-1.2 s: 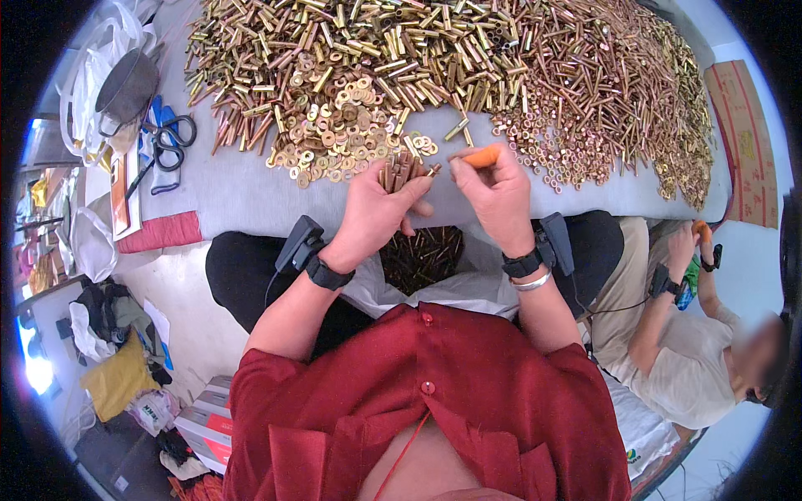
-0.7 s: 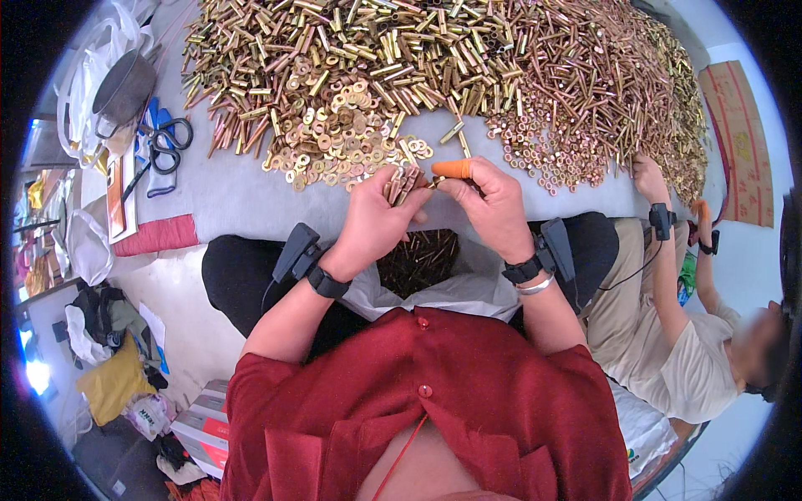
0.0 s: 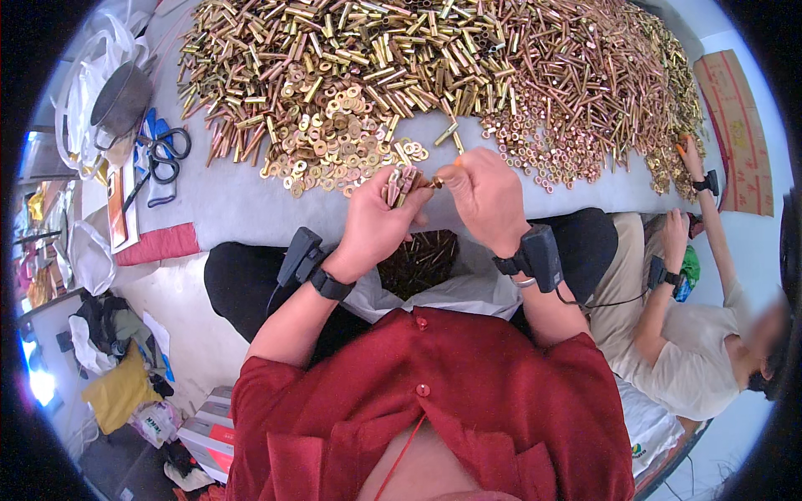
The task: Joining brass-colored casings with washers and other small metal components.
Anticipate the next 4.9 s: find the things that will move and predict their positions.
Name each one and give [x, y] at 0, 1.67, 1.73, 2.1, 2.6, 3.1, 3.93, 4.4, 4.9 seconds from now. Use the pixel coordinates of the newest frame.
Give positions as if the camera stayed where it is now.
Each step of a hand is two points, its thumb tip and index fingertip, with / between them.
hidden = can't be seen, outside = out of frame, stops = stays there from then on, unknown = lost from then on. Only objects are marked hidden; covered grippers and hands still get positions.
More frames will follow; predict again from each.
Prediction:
bunch of brass-colored bolts: [400, 185] [403, 196] [404, 196] [391, 186] [363, 166] [381, 178] [390, 180] [401, 190] [391, 182]
brass sleeve casing: [457, 143] [431, 190] [433, 190] [423, 181] hidden hidden [421, 176] [422, 184] [421, 176]
left hand: [426, 193]/[420, 186] [429, 208]/[430, 200] [431, 213]/[431, 204] [420, 194]/[420, 193] [391, 166]/[397, 166] [411, 180]/[416, 185] [418, 183]/[416, 179] [425, 193]/[418, 190] [418, 185]/[413, 178]
right hand: [441, 182]/[450, 170] [460, 185]/[450, 173] [458, 189]/[447, 177] [438, 183]/[432, 166] [425, 151]/[428, 144] [432, 200]/[429, 180] [456, 165]/[453, 150] [441, 180]/[440, 170] [443, 158]/[440, 144]

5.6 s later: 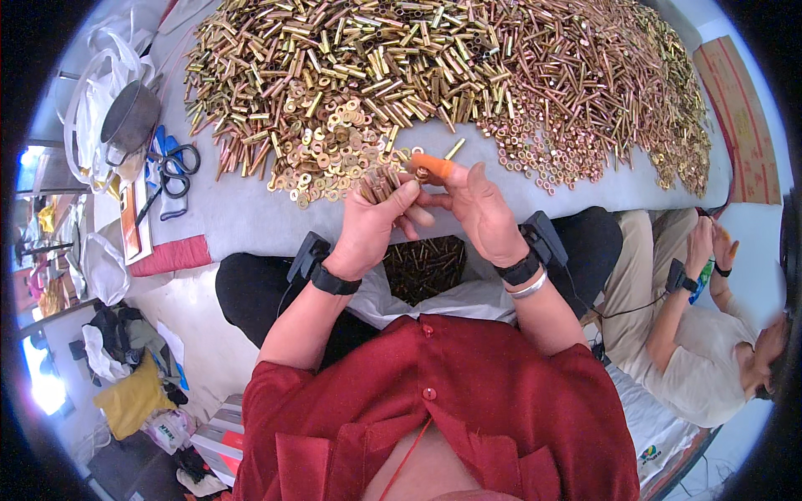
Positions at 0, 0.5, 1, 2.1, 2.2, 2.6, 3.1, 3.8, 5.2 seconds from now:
bunch of brass-colored bolts: [380, 185] [405, 201] [410, 203] [376, 185] [380, 185] [384, 188] [379, 190] [369, 194] [417, 214]
brass sleeve casing: [454, 148] [452, 146] [450, 180] [397, 178] [406, 179] [416, 185] [410, 183] hidden [451, 223]
left hand: [412, 183]/[416, 182] [437, 209]/[433, 205] [437, 216]/[434, 212] [405, 183]/[408, 180] [408, 186]/[414, 182] [413, 190]/[416, 188] [406, 186]/[407, 185] [398, 191]/[398, 183] [447, 222]/[442, 220]
right hand: [490, 158]/[431, 168] [447, 154]/[463, 129] [449, 188]/[453, 166] [430, 154]/[434, 154] [424, 170]/[427, 168] [436, 203]/[439, 179] [472, 132]/[485, 130] [423, 186]/[423, 176] [445, 155]/[446, 151]

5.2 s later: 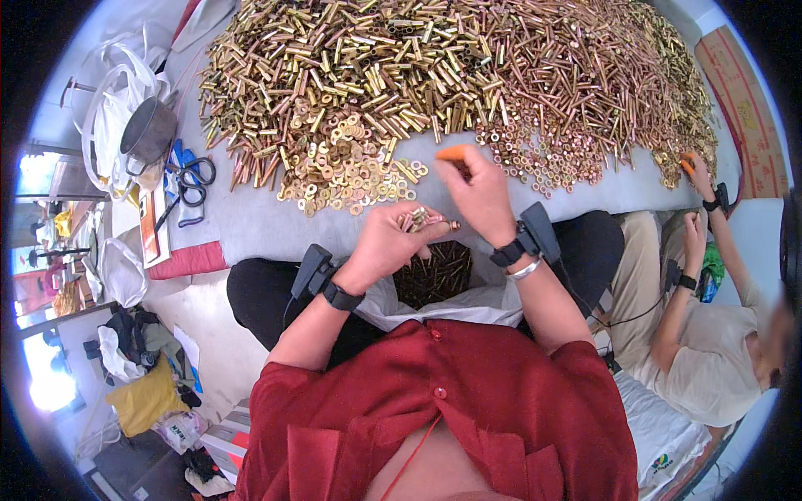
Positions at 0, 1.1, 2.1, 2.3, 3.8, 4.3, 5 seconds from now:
bunch of brass-colored bolts: [416, 220] [391, 200] [386, 193] [385, 191] [393, 200] [386, 204] [385, 195]
brass sleeve casing: [405, 170] [434, 188] [415, 185] [411, 184] [422, 193] [413, 201] [410, 187]
left hand: [445, 227]/[441, 226] [419, 198]/[424, 197] [408, 192]/[413, 191] [408, 186]/[412, 185] [421, 198]/[419, 193] [414, 205]/[412, 199] [408, 192]/[410, 189]
right hand: [441, 164]/[443, 159] [440, 187]/[441, 172] [420, 195]/[422, 184] [471, 163]/[480, 151] [440, 178]/[429, 180] [429, 191]/[420, 183] [491, 157]/[445, 164]

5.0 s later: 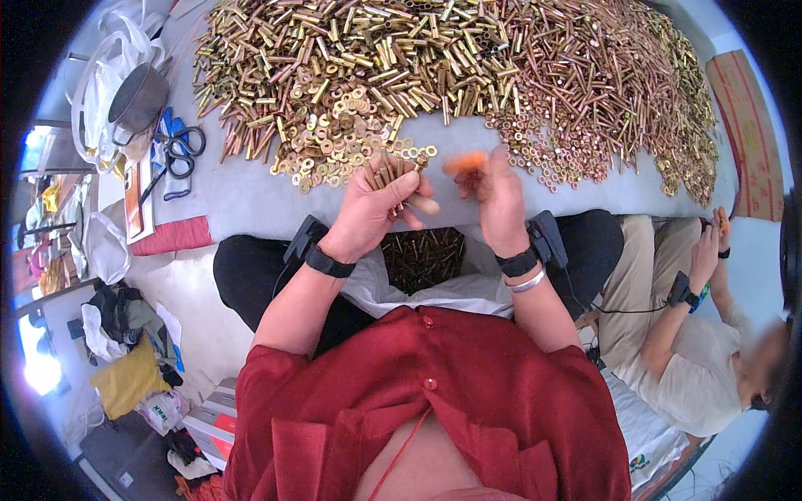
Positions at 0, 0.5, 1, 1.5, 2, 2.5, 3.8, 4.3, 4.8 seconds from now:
bunch of brass-colored bolts: [386, 175] [408, 203] [393, 185] [387, 180] [383, 182] [380, 176] [396, 193] [390, 186] [374, 175]
brass sleeve casing: [416, 169] [442, 231] hidden hidden hidden hidden hidden hidden hidden
brass sleeve casing: [446, 111] [440, 110] [419, 181] [418, 176] [414, 177] [414, 172] [421, 185] [424, 180] [406, 170]
left hand: [411, 174]/[413, 171] [436, 211]/[435, 207] [422, 193]/[415, 191] [414, 179]/[419, 183] [411, 180]/[421, 179] [409, 173]/[414, 174] [423, 190]/[423, 185] [419, 183]/[424, 179] [403, 171]/[411, 171]
right hand: [501, 145]/[450, 148] [433, 125]/[451, 110] [451, 180]/[440, 164] [442, 153]/[450, 140] [427, 172]/[428, 166] [454, 167]/[461, 153] [438, 174]/[440, 163] [476, 150]/[439, 164] [484, 144]/[430, 164]

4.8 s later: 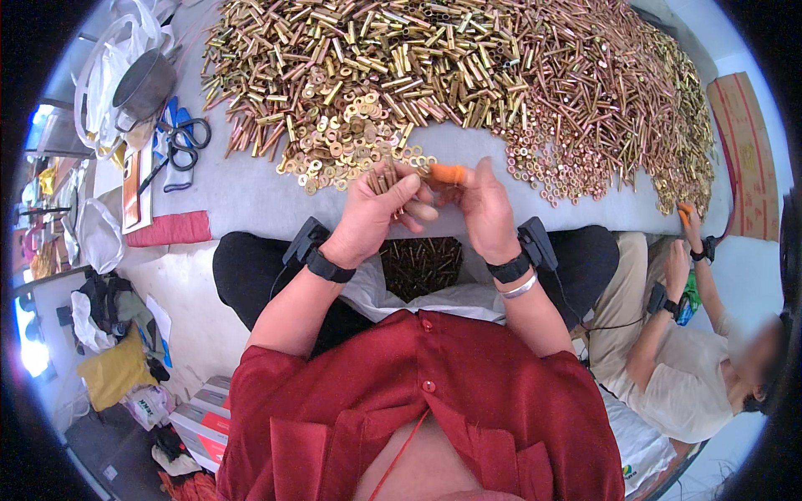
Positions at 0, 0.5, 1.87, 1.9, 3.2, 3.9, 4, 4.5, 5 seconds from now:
bunch of brass-colored bolts: [383, 179] [404, 190] [395, 191] [389, 191] [381, 181] [386, 184] [387, 182] [386, 192] [400, 189]
brass sleeve casing: [403, 137] hidden [424, 182] [421, 181] [411, 175] hidden hidden hidden [430, 185]
left hand: [413, 178]/[420, 178] [431, 191]/[433, 196] [423, 190]/[427, 191] [421, 190]/[426, 191] [407, 178]/[408, 177] [408, 183]/[408, 178] [410, 181]/[408, 174] [407, 187]/[406, 179] [427, 188]/[426, 181]
right hand: [494, 156]/[439, 173] [422, 149]/[403, 133] [438, 169]/[447, 155] [434, 171]/[444, 157] [479, 140]/[490, 141] [431, 176]/[436, 162] [428, 182]/[434, 168] [432, 191]/[444, 187] [450, 179]/[448, 171]

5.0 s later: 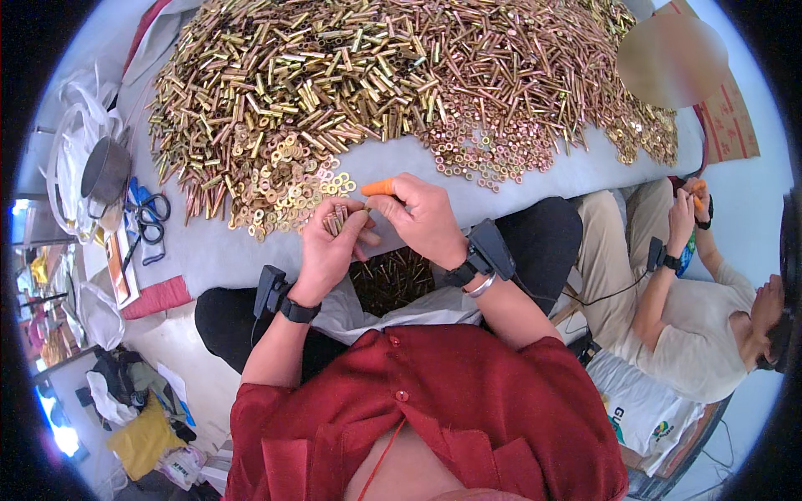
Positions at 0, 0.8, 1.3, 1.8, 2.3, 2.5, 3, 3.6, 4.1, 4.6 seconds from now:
bunch of brass-colored bolts: [337, 220] [329, 213] [344, 233] [333, 218] [334, 225] [321, 217] [328, 219] [307, 210] [309, 212] [320, 211]
brass sleeve casing: hidden hidden hidden [412, 140] [360, 212] [343, 202] [352, 204] hidden hidden [344, 194]
left hand: [362, 213]/[360, 206] [353, 204]/[357, 201] [368, 221]/[384, 215] [355, 210]/[364, 208] [361, 220]/[367, 218] [343, 212]/[347, 210] [347, 212]/[352, 209] [323, 197]/[326, 195] [326, 199]/[328, 196] [336, 202]/[336, 198]
right hand: [375, 200]/[373, 192] [422, 167]/[369, 184] [468, 109]/[477, 93] [415, 140]/[421, 121] [370, 209]/[365, 198] [358, 187]/[369, 180] [359, 200]/[362, 199] [342, 167]/[333, 161] [369, 172]/[361, 163] [361, 183]/[352, 173]

